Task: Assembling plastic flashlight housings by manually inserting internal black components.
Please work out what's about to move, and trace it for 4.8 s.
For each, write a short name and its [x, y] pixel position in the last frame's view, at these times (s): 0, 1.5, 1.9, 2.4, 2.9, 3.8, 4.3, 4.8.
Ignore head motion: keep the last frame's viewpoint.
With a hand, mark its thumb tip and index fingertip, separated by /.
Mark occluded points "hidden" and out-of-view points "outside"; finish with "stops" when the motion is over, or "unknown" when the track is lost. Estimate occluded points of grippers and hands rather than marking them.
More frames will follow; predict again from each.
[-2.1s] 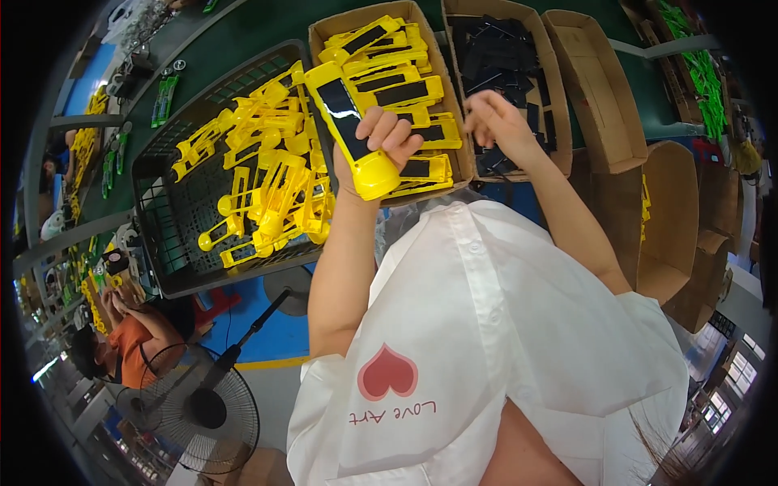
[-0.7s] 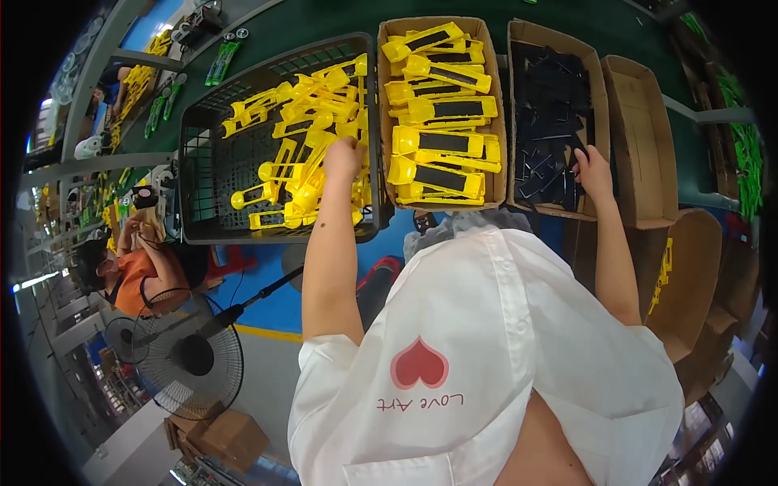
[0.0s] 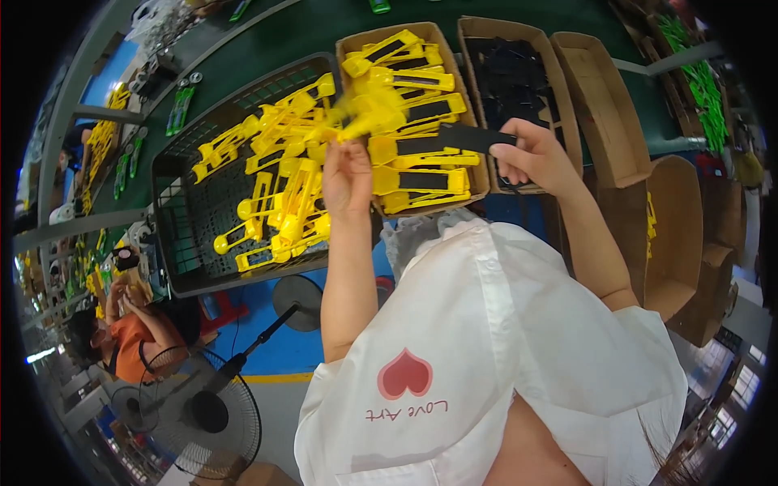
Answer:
yellow flashlight housing: [367, 112] [428, 178] [429, 173] [442, 164] [395, 91] [395, 105] stops
black rectangular panel: [477, 139] [438, 174] [438, 169] [449, 165] [431, 141] [398, 103] stops
yellow flashlight housing: hidden [301, 199] [301, 199] [301, 199] [301, 199] [286, 199] [380, 127] [451, 170]
black rectangular panel: hidden hidden hidden hidden hidden [506, 125] [465, 138] [462, 168]
left hand: [331, 144]/[334, 136] [404, 183]/[408, 179] [409, 181]/[410, 175] [439, 178]/[418, 180] [412, 106]/[400, 86] [273, 226]/[267, 217] [363, 164]/[369, 152] [420, 177]/[421, 171]
right hand: [495, 149]/[501, 150] [456, 167]/[462, 160] [450, 163]/[468, 156] [459, 166]/[475, 156] [495, 139]/[504, 133] [526, 129]/[521, 118] [489, 142]/[492, 142] [486, 160]/[496, 158]

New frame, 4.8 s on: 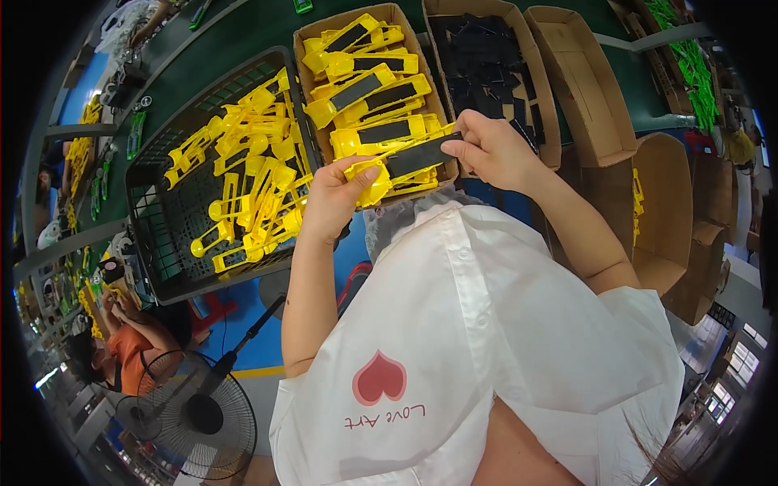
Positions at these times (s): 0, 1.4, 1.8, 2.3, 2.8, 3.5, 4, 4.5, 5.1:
yellow flashlight housing: [407, 160] [404, 146] [386, 149] [404, 155] stops
yellow flashlight housing: hidden hidden hidden hidden [243, 183] [292, 110] [378, 149] [371, 154] [407, 116]
black rectangular panel: hidden hidden hidden hidden hidden [455, 82] [390, 149] [388, 148] [415, 116]
left hand: [378, 168]/[380, 161] [367, 170]/[345, 121] [398, 182]/[375, 145] [283, 167]/[268, 158] [231, 198]/[225, 197] [332, 162]/[335, 178] [361, 171]/[365, 158] [359, 170]/[364, 162] [403, 132]/[386, 135]
right hand: [448, 145]/[459, 142] [459, 164]/[459, 137] [438, 142]/[455, 132] [492, 98]/[500, 97] [469, 61]/[473, 50] [479, 97]/[481, 92] [423, 147]/[428, 150] [412, 141]/[431, 133] [414, 132]/[432, 114]

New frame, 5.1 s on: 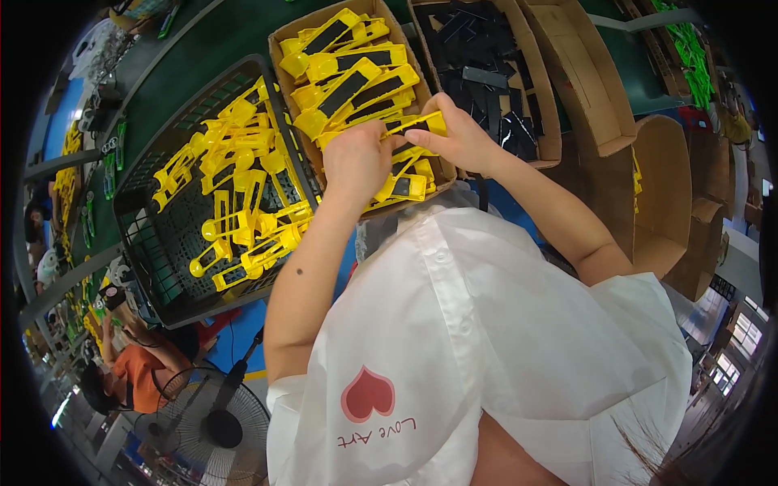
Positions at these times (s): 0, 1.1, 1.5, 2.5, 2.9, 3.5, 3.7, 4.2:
yellow flashlight housing: [401, 129] [378, 135] [367, 139] stops
black rectangular panel: [410, 128] [383, 134] [374, 132] stops
yellow flashlight housing: hidden hidden [249, 164] [374, 130] [396, 161] [408, 128] [390, 119] [379, 154]
black rectangular panel: hidden hidden hidden [450, 112] [416, 155] [424, 168] [419, 158] [399, 154]
left hand: [397, 138]/[378, 142] [396, 163]/[384, 133] [268, 160]/[259, 166] [350, 172]/[345, 160] [363, 178]/[368, 165] [373, 173]/[379, 157] [358, 165]/[367, 152] [345, 175]/[349, 166]
right hand: [408, 137]/[425, 115] [479, 80]/[484, 67] [499, 99]/[506, 92] [471, 102]/[463, 102] [437, 148]/[434, 147] [412, 161]/[406, 151] [414, 156]/[415, 152] [423, 145]/[439, 150]

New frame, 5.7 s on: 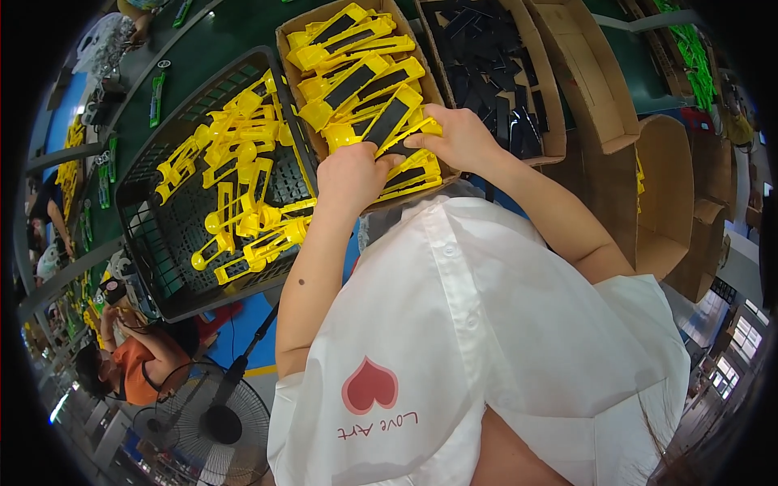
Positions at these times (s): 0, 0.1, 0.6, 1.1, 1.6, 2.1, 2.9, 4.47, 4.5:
yellow flashlight housing: [401, 137] [404, 137] [390, 137] [386, 158] [392, 136] stops
black rectangular panel: [407, 141] [411, 136] [401, 134] [393, 165] [397, 148] [400, 131] stops
black rectangular panel: hidden hidden hidden hidden hidden hidden [491, 91] [438, 155] [439, 154]
left hand: [399, 159]/[372, 167] [400, 154]/[374, 164] [355, 168]/[329, 123] [373, 173]/[336, 142] [373, 146]/[365, 110] [417, 145]/[388, 83] [397, 137]/[387, 96] [347, 190]/[296, 170] [348, 189]/[296, 169]
right hand: [409, 141]/[428, 126] [409, 142]/[426, 122] [445, 147]/[443, 118] [440, 145]/[442, 127] [473, 90]/[476, 81] [480, 64]/[487, 46] [490, 98]/[495, 102] [455, 176]/[460, 165] [454, 172]/[459, 163]

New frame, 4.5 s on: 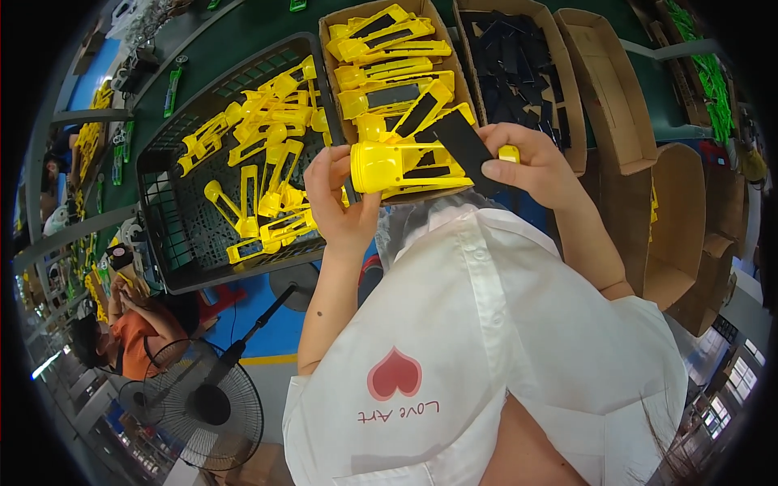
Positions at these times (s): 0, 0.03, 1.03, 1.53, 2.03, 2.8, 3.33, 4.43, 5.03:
yellow flashlight housing: [425, 164] [426, 165] [424, 165] [413, 174] [320, 121] [429, 108] [381, 135] [411, 158] [434, 127]
black rectangular panel: [469, 152] [469, 151] [463, 151] [453, 184] [462, 90] [427, 123] [424, 137] [421, 156] [440, 126]
left hand: [376, 177]/[331, 149] [377, 177]/[332, 148] [374, 173]/[342, 148] [376, 179]/[307, 153] [329, 170]/[339, 160] [387, 160]/[394, 133] [356, 163]/[357, 151] [381, 165]/[384, 158] [429, 140]/[419, 134]
right hand: [483, 173]/[489, 164] [483, 169]/[488, 162] [484, 172]/[485, 163] [483, 191]/[486, 178] [457, 105]/[448, 102] [445, 121]/[440, 134] [458, 125]/[459, 132] [435, 146]/[452, 133] [441, 135]/[444, 102]

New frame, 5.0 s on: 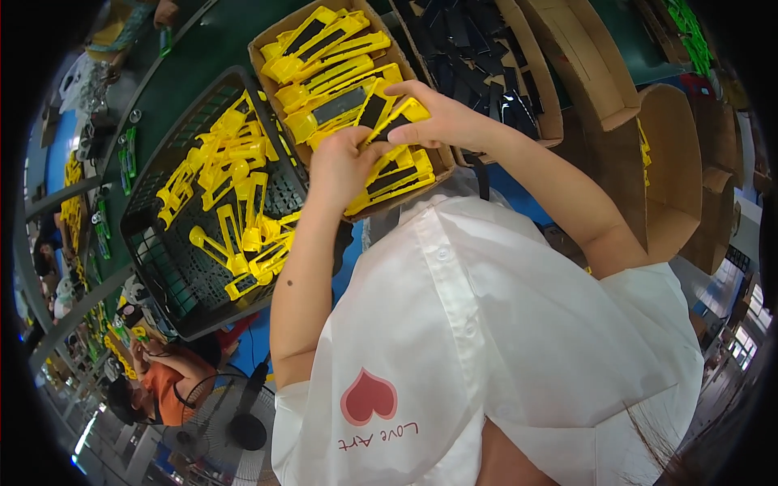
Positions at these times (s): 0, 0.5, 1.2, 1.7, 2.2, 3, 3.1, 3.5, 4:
yellow flashlight housing: [388, 129] [328, 83] [336, 57] [316, 58] stops
black rectangular panel: [394, 128] [333, 80] hidden hidden hidden hidden hidden hidden hidden
yellow flashlight housing: [231, 237] [231, 237] [231, 237] [231, 237] [248, 225] [262, 160] [282, 151] [319, 149] [377, 173]
black rectangular panel: hidden hidden [466, 72] [472, 70] [476, 66] [446, 87] [448, 88] [450, 86] [402, 160]
left hand: [384, 146]/[373, 141] [369, 156]/[368, 124] [350, 58]/[306, 44] [225, 140]/[210, 135] [267, 233]/[264, 227] [291, 192]/[304, 190] [303, 191]/[318, 195] [314, 193]/[347, 193] [360, 184]/[359, 172]
right hand: [393, 142]/[393, 100] [473, 88]/[482, 72] [469, 87]/[480, 76] [474, 85]/[487, 77] [476, 79]/[489, 76] [435, 103]/[430, 96] [439, 100]/[435, 94] [457, 79]/[448, 75] [424, 141]/[434, 148]

